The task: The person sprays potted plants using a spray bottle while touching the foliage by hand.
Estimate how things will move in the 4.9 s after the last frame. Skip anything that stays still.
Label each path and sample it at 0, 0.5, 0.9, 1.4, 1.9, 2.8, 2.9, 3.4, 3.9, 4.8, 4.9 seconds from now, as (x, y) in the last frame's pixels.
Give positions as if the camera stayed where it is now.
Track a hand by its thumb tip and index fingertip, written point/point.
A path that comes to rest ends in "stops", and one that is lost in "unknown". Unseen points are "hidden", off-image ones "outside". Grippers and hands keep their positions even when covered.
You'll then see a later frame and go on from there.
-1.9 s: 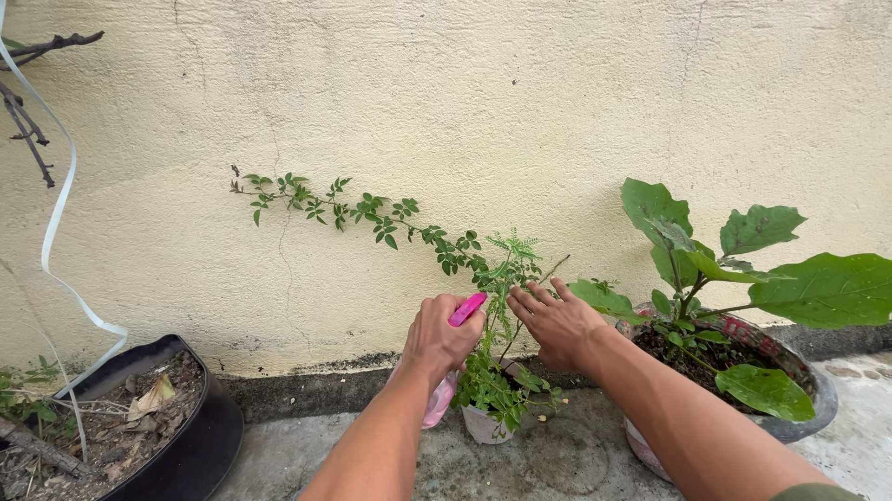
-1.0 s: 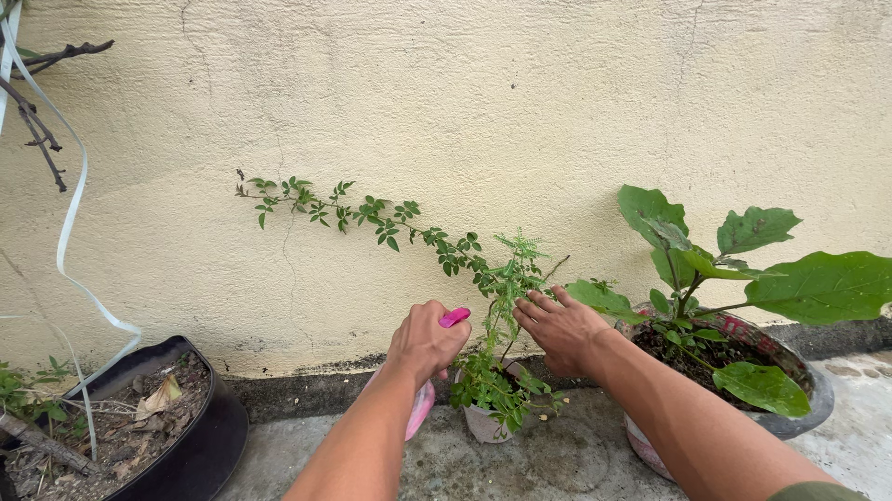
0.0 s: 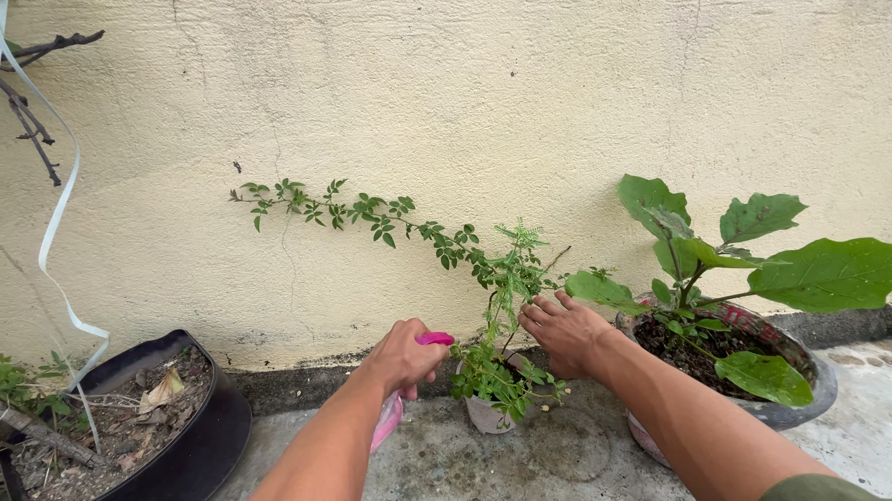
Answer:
pink spray bottle: (394, 399) (392, 400) (390, 394) (485, 288) (509, 285) (566, 339) (562, 346) (564, 353) (569, 356) (584, 356) (586, 355)
left hand: (441, 351)/(431, 360) (436, 353)/(428, 366) (430, 341)/(429, 351) (522, 243)/(487, 238) (559, 248)/(500, 224) (487, 331)/(465, 307) (487, 331)/(466, 312) (491, 332)/(470, 312) (495, 329)/(471, 310) (486, 328)/(464, 308) (484, 328)/(462, 311)
right hand: (556, 351)/(519, 313) (545, 355)/(510, 319) (550, 357)/(511, 321) (475, 283)/(471, 274) (484, 286)/(493, 276) (544, 324)/(546, 307) (538, 331)/(537, 314) (540, 338)/(540, 314) (548, 339)/(548, 321) (563, 334)/(559, 321) (563, 333)/(560, 321)

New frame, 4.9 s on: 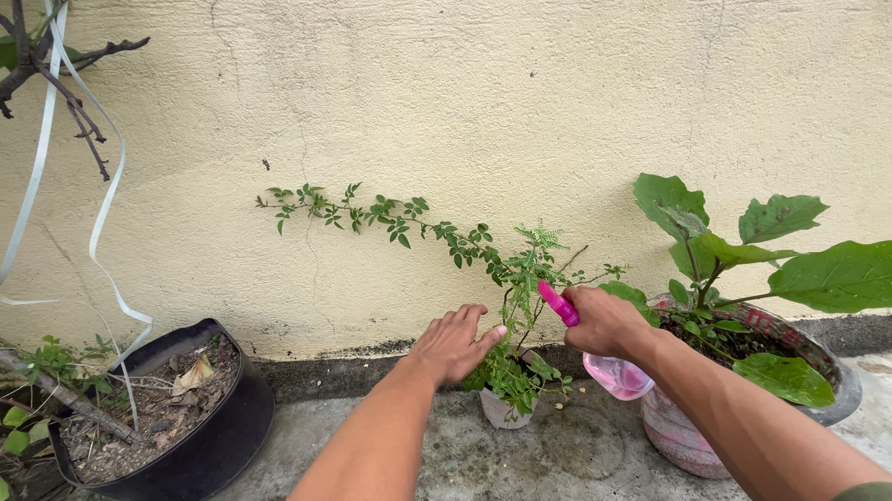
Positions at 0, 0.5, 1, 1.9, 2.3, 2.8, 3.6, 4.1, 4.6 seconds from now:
pink spray bottle: (604, 356) (611, 359) (623, 362) (633, 388) stops
left hand: (501, 327)/(480, 309) (492, 330)/(471, 316) (492, 335)/(471, 320) (431, 429)/(446, 391) (436, 429)/(453, 393) (436, 428)/(454, 393) (440, 429)/(458, 396) stops
right hand: (581, 334)/(577, 322) (594, 338)/(588, 325) (611, 357)/(587, 344) (613, 379)/(597, 374) (616, 380)/(594, 373) (611, 385)/(590, 369) (611, 385)/(589, 369) (614, 385)/(588, 373) (612, 387)/(592, 377)

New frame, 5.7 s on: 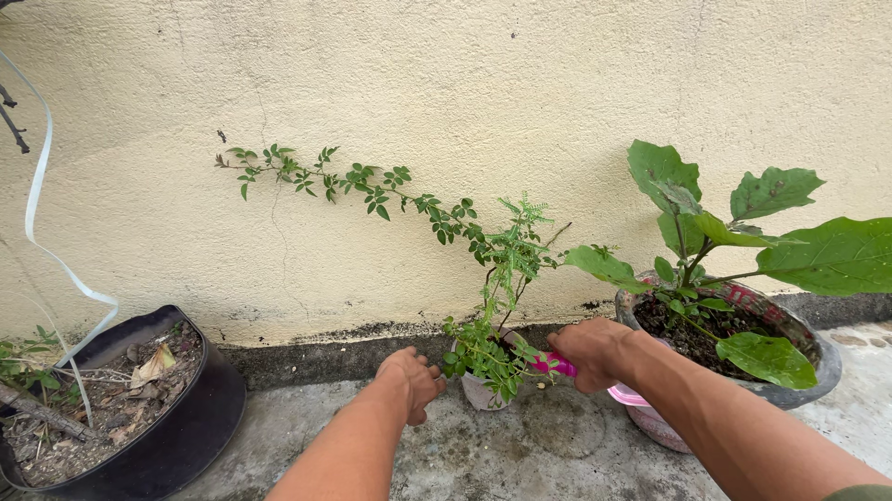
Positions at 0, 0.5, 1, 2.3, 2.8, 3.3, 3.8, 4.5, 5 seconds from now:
pink spray bottle: (616, 373) (616, 370) (612, 329) (636, 296) (636, 293) (623, 296) (604, 299) (601, 339) (567, 336)
left hand: (422, 418)/(443, 381) (424, 417)/(445, 382) (421, 417)/(440, 382) (437, 343)/(462, 276) (482, 289)/(508, 228) (479, 300)/(511, 243) (479, 308)/(507, 251) (462, 342)/(489, 272) (434, 359)/(470, 296)
right hand: (595, 366)/(562, 338) (594, 366)/(576, 361) (580, 345)/(560, 312) (594, 292)/(585, 261) (596, 290)/(593, 257) (581, 288)/(575, 255) (563, 292)/(561, 266) (585, 313)/(583, 298) (547, 313)/(544, 313)

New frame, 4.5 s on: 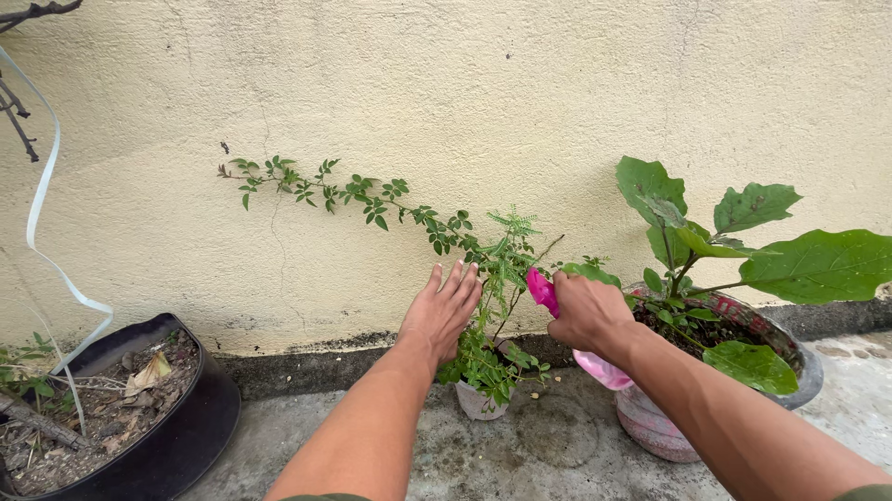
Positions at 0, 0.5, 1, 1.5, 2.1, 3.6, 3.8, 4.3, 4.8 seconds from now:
pink spray bottle: (588, 345) (556, 342) (554, 337) (553, 336) (556, 345) (564, 368) (562, 365) (547, 348) (553, 349)
left hand: (455, 348)/(481, 280) (428, 365)/(463, 303) (421, 366)/(459, 307) (425, 368)/(460, 308) (426, 369)/(461, 309) (402, 372)/(382, 352) (404, 371)/(381, 353) (408, 372)/(382, 354) (415, 380)/(387, 359)
right hand: (573, 320)/(572, 306) (537, 320)/(534, 320) (537, 319)/(532, 309) (534, 316)/(531, 308) (533, 324)/(531, 318) (532, 347)/(541, 340) (524, 341)/(547, 340) (515, 303)/(534, 317) (533, 314)/(526, 309)

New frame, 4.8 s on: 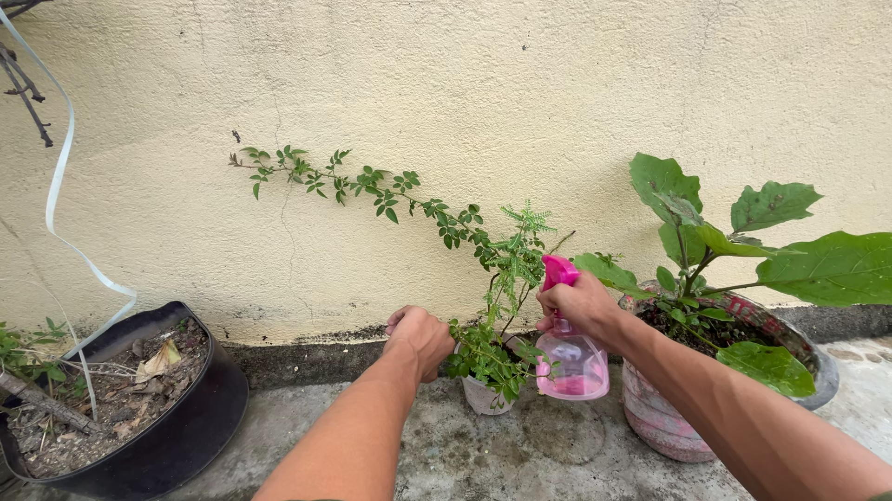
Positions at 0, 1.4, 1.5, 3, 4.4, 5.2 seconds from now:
pink spray bottle: (569, 344) (582, 325) (585, 328) (585, 323) (602, 334) (594, 336)
left hand: (428, 372)/(400, 350) (442, 329)/(446, 283) (458, 321)/(465, 267) (512, 319)/(508, 262) (500, 330)/(504, 277) (499, 333)/(503, 279)
right hand: (549, 308)/(541, 304) (540, 275)/(533, 277) (536, 265)/(534, 278) (528, 236)/(536, 269) (556, 246)/(562, 284) (550, 249)/(555, 279)

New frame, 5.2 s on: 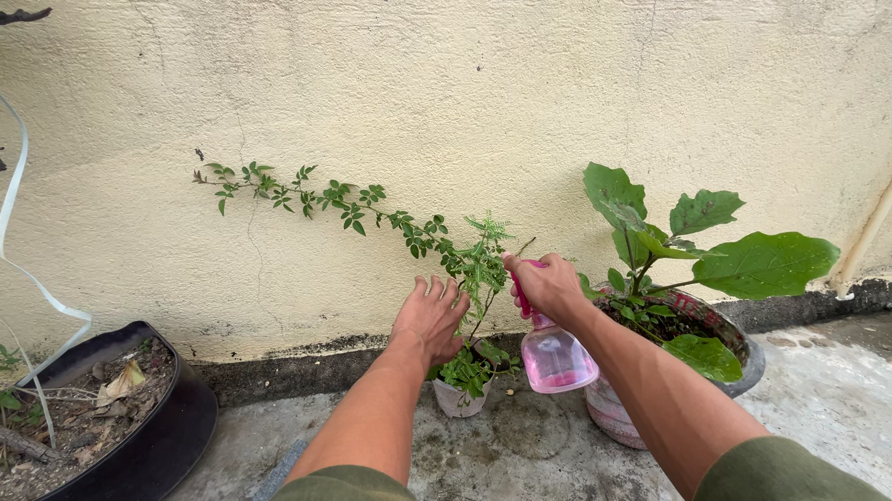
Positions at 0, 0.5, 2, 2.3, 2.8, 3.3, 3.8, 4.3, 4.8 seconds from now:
pink spray bottle: (552, 340) (547, 340) (548, 356) (556, 360) (553, 362) (558, 376) (570, 380) (574, 376) (563, 367)
left hand: (464, 341)/(467, 290) (463, 341)/(466, 289) (461, 343)/(459, 290) (462, 346)/(456, 296) (466, 347)/(459, 298) (466, 346)/(459, 299) (463, 349)/(459, 305) (460, 355)/(452, 311) (429, 363)/(432, 315)
right hand: (509, 260)/(515, 288) (505, 265)/(516, 291) (505, 294)/(515, 318) (506, 300)/(527, 320) (500, 301)/(520, 322) (511, 348)/(507, 331) (514, 360)/(516, 374) (516, 356)/(521, 371) (511, 327)/(523, 338)

